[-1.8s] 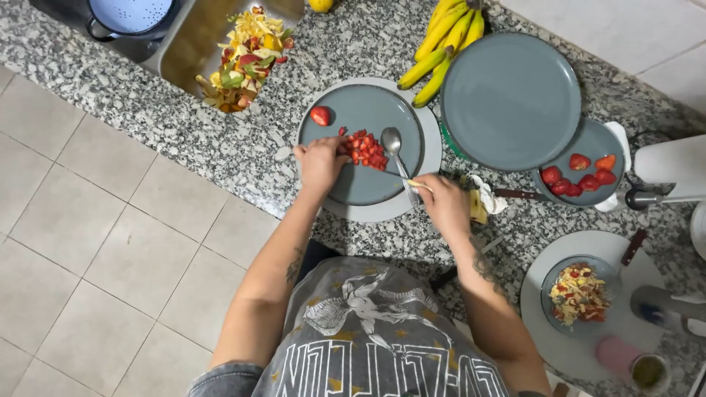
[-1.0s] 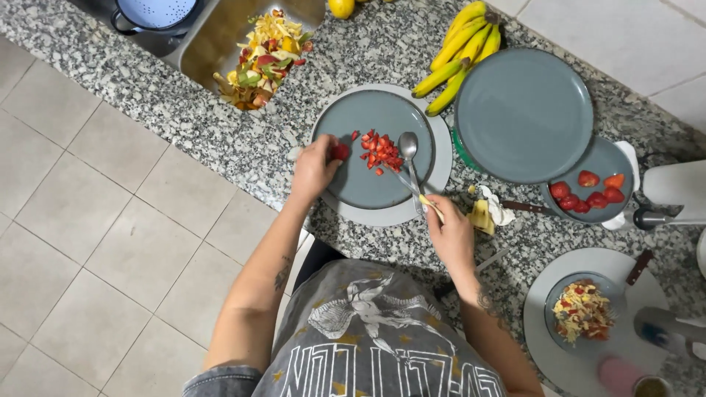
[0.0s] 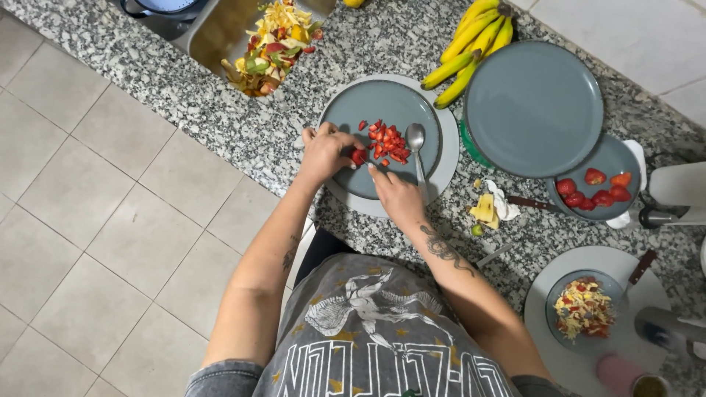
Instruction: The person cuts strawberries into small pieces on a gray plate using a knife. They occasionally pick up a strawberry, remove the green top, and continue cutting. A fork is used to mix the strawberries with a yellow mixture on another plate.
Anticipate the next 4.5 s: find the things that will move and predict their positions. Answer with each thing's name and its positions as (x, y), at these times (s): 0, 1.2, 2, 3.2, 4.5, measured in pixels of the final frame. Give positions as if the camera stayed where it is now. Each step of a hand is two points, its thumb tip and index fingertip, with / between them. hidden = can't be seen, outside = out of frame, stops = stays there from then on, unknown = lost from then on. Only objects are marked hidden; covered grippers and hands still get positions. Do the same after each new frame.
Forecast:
knife with cream handle: (377, 168) (375, 175) (370, 180) (364, 167) (363, 167)
left hand: (354, 168)/(358, 149) (346, 165)/(338, 151) (346, 164)/(340, 147) (353, 166)/(346, 152) (351, 165)/(345, 151)
right hand: (378, 182)/(372, 171) (379, 192)/(371, 179) (374, 199)/(367, 179) (367, 186)/(360, 164) (368, 186)/(360, 166)

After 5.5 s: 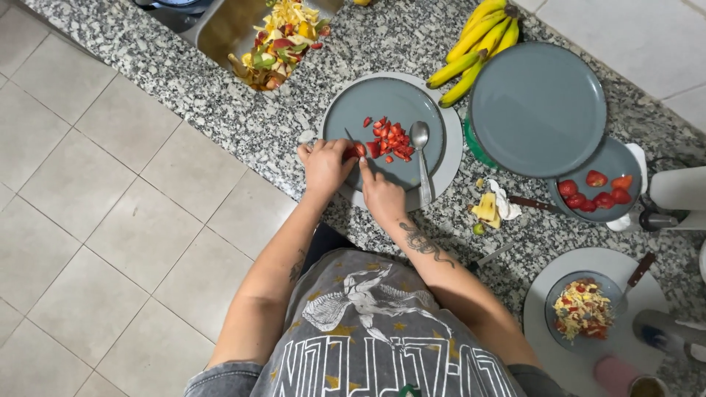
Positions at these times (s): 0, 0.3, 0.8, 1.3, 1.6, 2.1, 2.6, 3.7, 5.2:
knife with cream handle: (365, 163) (383, 179) (371, 169) (363, 160) (379, 175) (369, 155) (361, 149) (361, 154) (376, 178)
strawberry: (354, 151) (352, 150) (353, 149) (351, 147) (350, 137) (352, 138) (351, 136) (355, 137) (375, 144)
left hand: (353, 160)/(348, 146) (352, 159)/(347, 144) (351, 158)/(346, 145) (351, 158)/(347, 145) (350, 147)/(346, 132) (351, 145)/(344, 135) (349, 145)/(343, 137) (351, 146)/(345, 135) (376, 159)/(376, 139)
right hand: (368, 182)/(362, 160) (386, 199)/(382, 179) (377, 188)/(371, 167) (367, 177)/(361, 155) (383, 193)/(377, 174) (373, 173)/(367, 152) (364, 165)/(358, 145) (367, 171)/(359, 151) (380, 193)/(373, 173)

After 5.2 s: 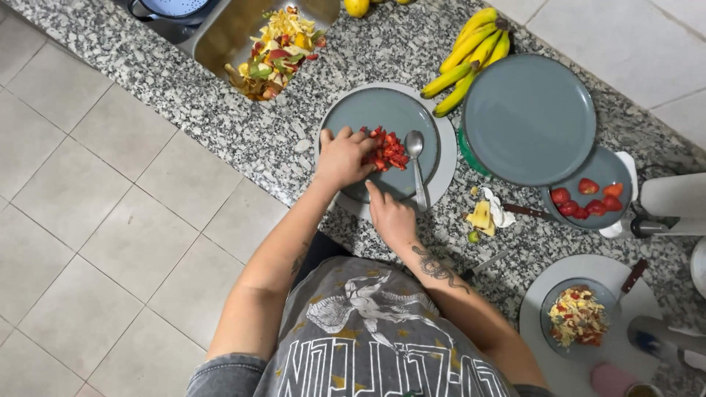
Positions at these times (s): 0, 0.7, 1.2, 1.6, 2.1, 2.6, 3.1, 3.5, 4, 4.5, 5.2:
knife with cream handle: (372, 187) (373, 179) (396, 161) (378, 176) (375, 160) (375, 165) (385, 165) (398, 162) (400, 164) (377, 153) (377, 153)
strawberry: (371, 153) (371, 142) (351, 160) (354, 154) (357, 139) (358, 138) (358, 138) (350, 141) (350, 142) (354, 136) (357, 138)
pile of chopped strawberry pieces: (388, 150) (388, 150) (398, 136) stops
left hand: (372, 169)/(372, 149) (370, 150)/(370, 135) (340, 166)/(355, 150) (355, 166)/(349, 150) (357, 152)/(349, 137) (353, 150)/(348, 134) (350, 143)/(355, 131) (342, 148)/(351, 129) (352, 142)/(352, 122) (354, 147)/(350, 131) (355, 147)/(354, 132)
right hand: (375, 202)/(369, 182) (374, 193)/(369, 177) (403, 181)/(399, 166) (383, 195)/(375, 177) (377, 176)/(372, 157) (379, 185)/(373, 164) (393, 186)/(387, 168) (406, 183)/(399, 166) (409, 184)/(402, 169) (384, 173)/(377, 154) (382, 172)/(376, 152)

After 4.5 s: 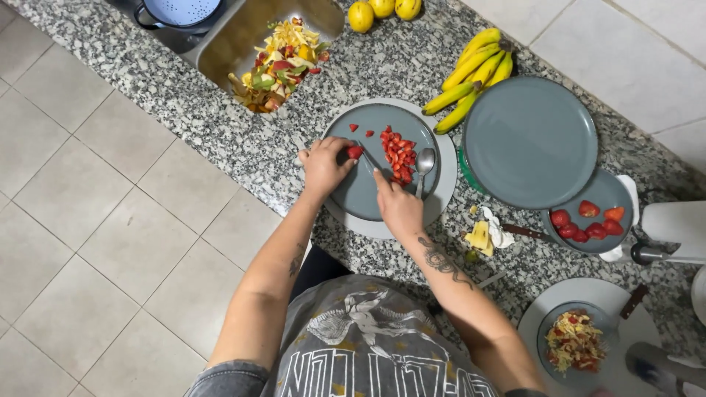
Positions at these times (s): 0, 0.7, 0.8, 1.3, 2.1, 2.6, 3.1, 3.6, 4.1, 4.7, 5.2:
knife with cream handle: (377, 170) (377, 169) (374, 165) (382, 177) (371, 171) (370, 169) (373, 178) (368, 169) (366, 171) (366, 170) (362, 163)
right hand: (384, 190)/(377, 171) (382, 189)/(376, 169) (379, 186)/(374, 166) (387, 195)/(382, 176) (376, 191)/(370, 170) (375, 188)/(369, 169) (377, 200)/(372, 180) (373, 190)/(367, 169) (370, 192)/(365, 171) (371, 192)/(366, 174) (365, 182)/(359, 162)

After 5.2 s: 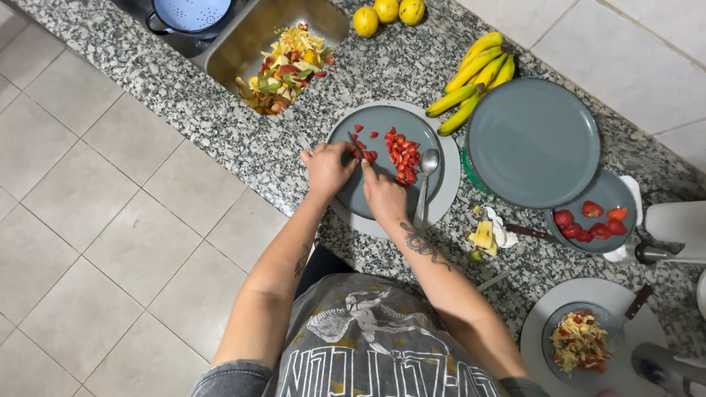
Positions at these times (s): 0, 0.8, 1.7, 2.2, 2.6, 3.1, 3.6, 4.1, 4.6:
knife with cream handle: (366, 163) (388, 177) (427, 185) (414, 189) stops
left hand: (355, 162)/(351, 151) (341, 168)/(339, 156) (360, 159)/(356, 137) (290, 197)/(281, 183) (250, 218)/(246, 209) (225, 248)/(220, 239) (194, 355)/(190, 350) (206, 316)/(203, 306) (313, 299)/(316, 284)
right hand: (370, 181)/(364, 161) (392, 198)/(388, 182) (432, 202)/(435, 188) (405, 116)/(405, 113) (377, 101)/(374, 97) (335, 90)/(334, 87) (195, 283)/(177, 290) (353, 309)/(341, 294) outside/(457, 381)

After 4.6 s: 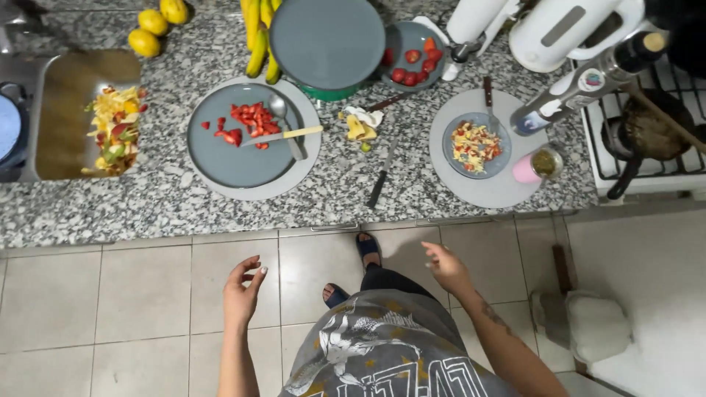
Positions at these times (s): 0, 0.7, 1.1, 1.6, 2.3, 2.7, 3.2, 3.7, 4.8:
fork with dark wooden handle: (490, 106) (490, 106) (490, 106) (490, 106) (536, 80) (545, 109) (554, 106) (528, 95) (678, 22)
small gray plate of yellow mixture: (477, 146) (477, 146) (477, 146) (477, 146) (477, 146) (477, 146) (474, 138) (462, 136) (490, 143)
left hand: (263, 270)/(259, 259) (326, 228)/(318, 220) (338, 209)/(332, 201) (431, 184)/(425, 173) (472, 175)/(461, 173) (470, 160)/(459, 161) (464, 146)/(448, 135) (453, 140)/(441, 125) (476, 141)/(465, 122)
right hand: (430, 261)/(424, 243) (439, 42)/(426, 32) (400, 147)/(390, 138) (517, 87)/(519, 84) (543, 78)/(549, 60) (563, 105)/(564, 97) (581, 92)/(580, 91) (562, 77)/(554, 78) outside

